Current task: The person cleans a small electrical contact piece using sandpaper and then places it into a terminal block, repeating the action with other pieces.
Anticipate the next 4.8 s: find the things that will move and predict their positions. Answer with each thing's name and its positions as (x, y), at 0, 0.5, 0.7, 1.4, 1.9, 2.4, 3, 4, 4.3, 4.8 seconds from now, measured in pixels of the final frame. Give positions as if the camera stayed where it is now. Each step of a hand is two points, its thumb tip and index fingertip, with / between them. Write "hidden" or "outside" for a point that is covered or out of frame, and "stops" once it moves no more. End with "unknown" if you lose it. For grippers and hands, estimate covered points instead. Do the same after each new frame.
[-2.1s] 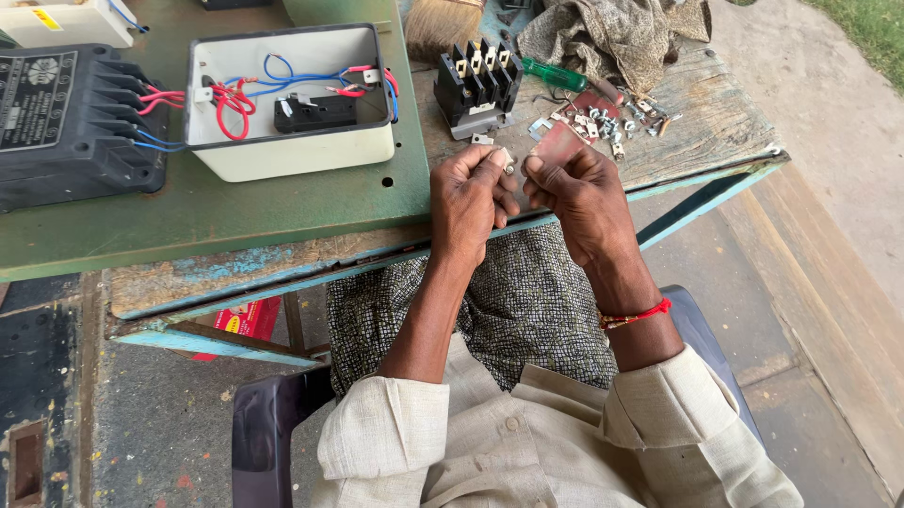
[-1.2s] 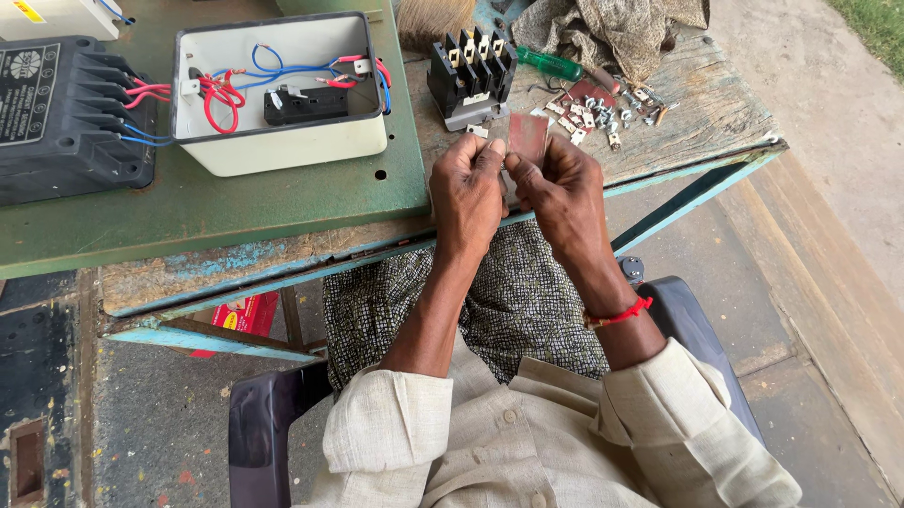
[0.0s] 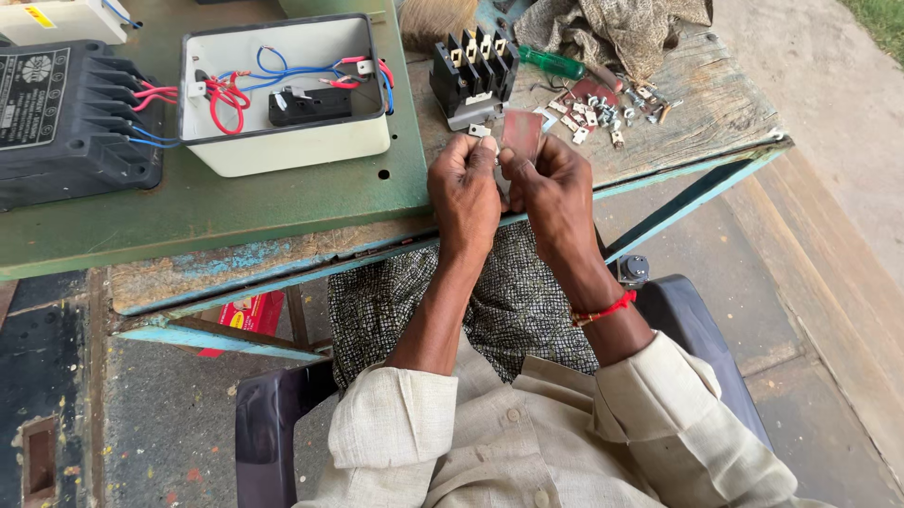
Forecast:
reddish-brown sandpaper piece: (521, 134) (526, 138) (524, 133) (517, 129) (529, 138) (526, 134) (517, 142) (529, 133) (542, 131) (522, 134)
left hand: (489, 139)/(497, 161) (490, 139)/(496, 165) (491, 138)/(498, 165) (485, 140)/(497, 160) (492, 137)/(499, 156) (498, 139)/(498, 151) (492, 143)/(496, 159) (508, 154)/(510, 163) (494, 143)/(500, 155) (496, 142)/(499, 155)
right hand: (505, 152)/(511, 163) (508, 154)/(514, 168) (508, 153)/(514, 162) (502, 147)/(509, 157) (515, 158)/(514, 166) (519, 149)/(518, 163) (511, 157)/(515, 174) (536, 138)/(536, 145) (535, 141)/(532, 149) (516, 147)/(517, 163)

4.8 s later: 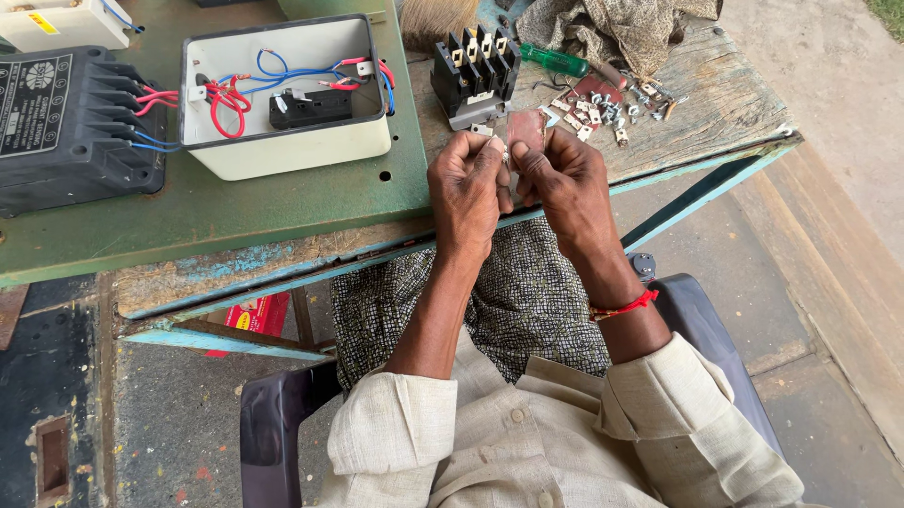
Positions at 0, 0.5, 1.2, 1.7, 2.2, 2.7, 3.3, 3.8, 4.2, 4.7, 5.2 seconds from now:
reddish-brown sandpaper piece: (525, 133) (522, 132) (518, 133) (514, 136) (531, 124) (519, 128) (544, 120) (530, 128) (527, 123) (524, 121) (520, 128)
left hand: (499, 141)/(502, 154) (499, 146)/(497, 163) (492, 141)/(492, 159) (485, 139)/(485, 155) (486, 141)/(486, 157) (491, 143)/(493, 156) (501, 149)/(510, 136) (508, 147)/(516, 151) (505, 148)/(510, 153) stops
right hand: (519, 146)/(521, 162) (516, 145)/(519, 165) (511, 145)/(515, 166) (506, 147)/(512, 171) (524, 133)/(522, 151) (511, 143)/(516, 162) (537, 131)/(532, 145) (521, 139)/(527, 159) (516, 134)/(525, 154) (517, 134)/(524, 152) (514, 136)/(520, 159)

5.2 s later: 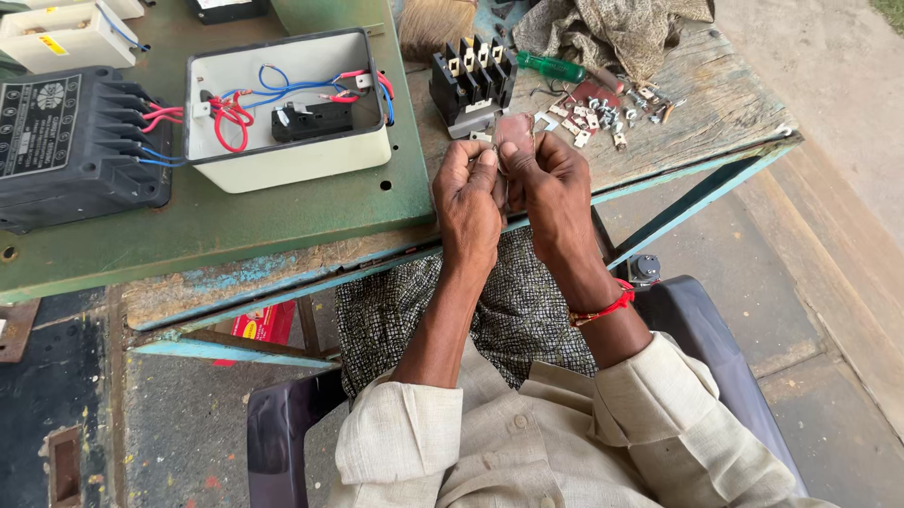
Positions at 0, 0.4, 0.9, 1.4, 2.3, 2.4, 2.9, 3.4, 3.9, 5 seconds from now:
left hand: (491, 151)/(499, 156) (489, 151)/(495, 158) (490, 152)/(498, 158) (488, 154)/(496, 153) (488, 150)/(495, 152) (488, 152)/(495, 155) (480, 148)/(499, 143) (492, 146)/(495, 139) (492, 148)/(501, 144) (500, 155)/(508, 175)
right hand: (508, 141)/(515, 164) (507, 139)/(512, 160) (507, 139)/(508, 155) (504, 138)/(509, 156) (507, 138)/(513, 160) (506, 141)/(512, 160) (528, 139)/(529, 153) (525, 149)/(519, 166) (517, 144)/(520, 164) (514, 147)/(533, 161)

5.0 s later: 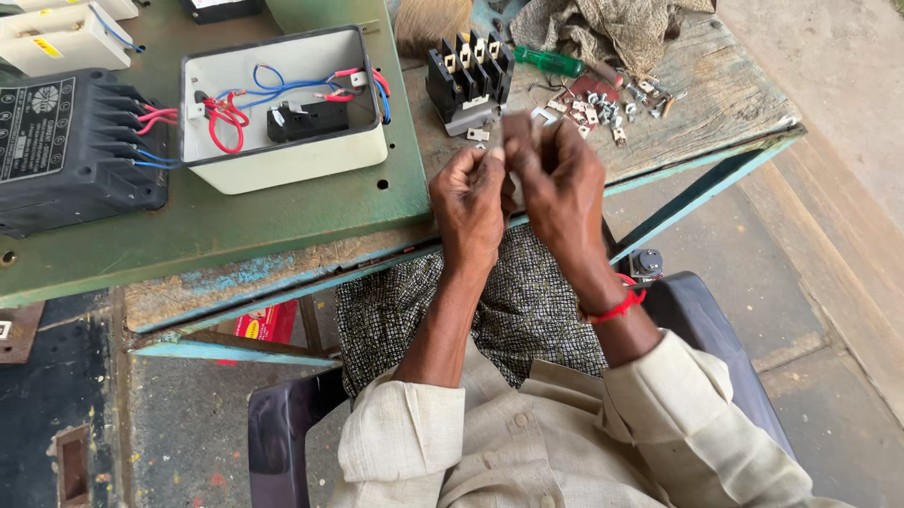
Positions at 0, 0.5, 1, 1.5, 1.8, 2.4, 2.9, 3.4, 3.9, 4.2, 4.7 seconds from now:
reddish-brown sandpaper piece: (517, 133) (513, 130) (514, 136) (534, 106) (537, 133) (542, 145) (529, 132) (517, 125) (520, 136) (513, 143) (510, 138)
right hand: (513, 143)/(532, 157) (513, 144)/(531, 157) (514, 139)/(533, 155) (529, 110)/(543, 131) (546, 140)/(550, 157) (536, 144)/(545, 143) (514, 147)/(533, 152) (507, 138)/(528, 148) (511, 141)/(517, 151) (507, 146)/(523, 165) (512, 148)/(520, 152)

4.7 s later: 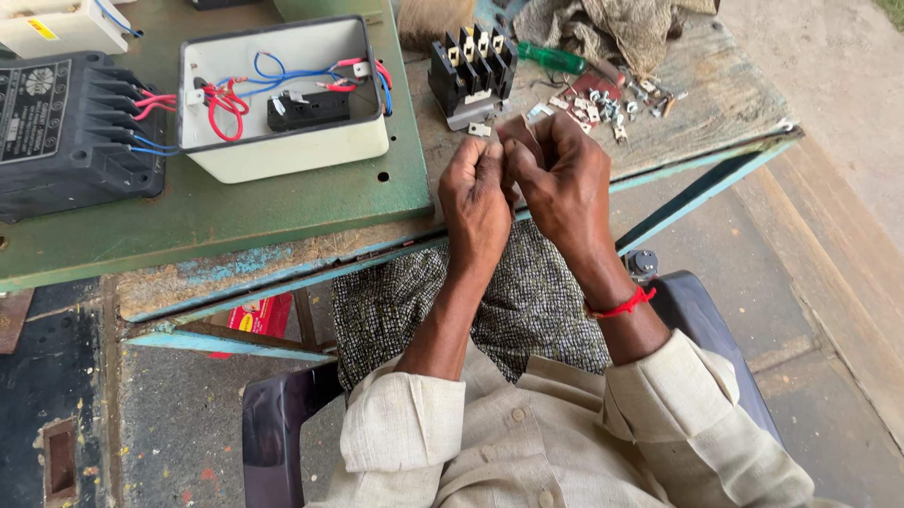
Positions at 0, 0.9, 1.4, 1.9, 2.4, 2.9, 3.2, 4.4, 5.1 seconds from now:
reddish-brown sandpaper piece: (516, 134) (513, 127) (517, 131) (539, 119) (513, 134) (512, 133) (512, 134) (521, 135) (555, 122)
right hand: (517, 144)/(525, 148) (510, 136)/(525, 149) (517, 138)/(520, 142) (535, 124)/(544, 146) (510, 143)/(516, 143) (512, 143)/(531, 154) (511, 142)/(517, 148) (514, 140)/(521, 141) (551, 122)/(556, 132)

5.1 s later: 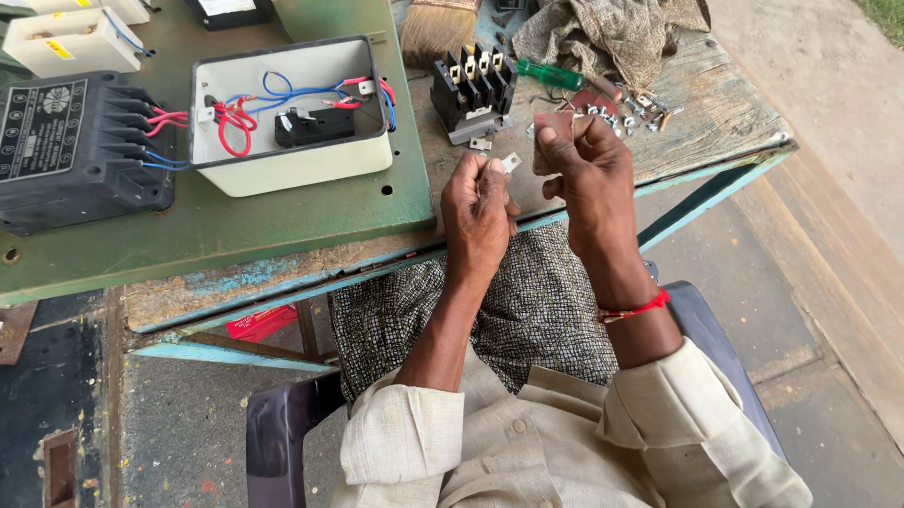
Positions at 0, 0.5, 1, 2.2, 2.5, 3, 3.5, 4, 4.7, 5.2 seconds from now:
reddish-brown sandpaper piece: (552, 134) (523, 149) (521, 153) (513, 141) (516, 142) (515, 133) (555, 126) (519, 152) (518, 147) (520, 144)
right hand: (547, 134)/(553, 144) (520, 154)/(524, 160) (514, 157)/(522, 161) (509, 146)/(520, 164) (514, 147)/(525, 163) (512, 139)/(522, 157) (552, 129)/(557, 146) (512, 151)/(526, 170) stops

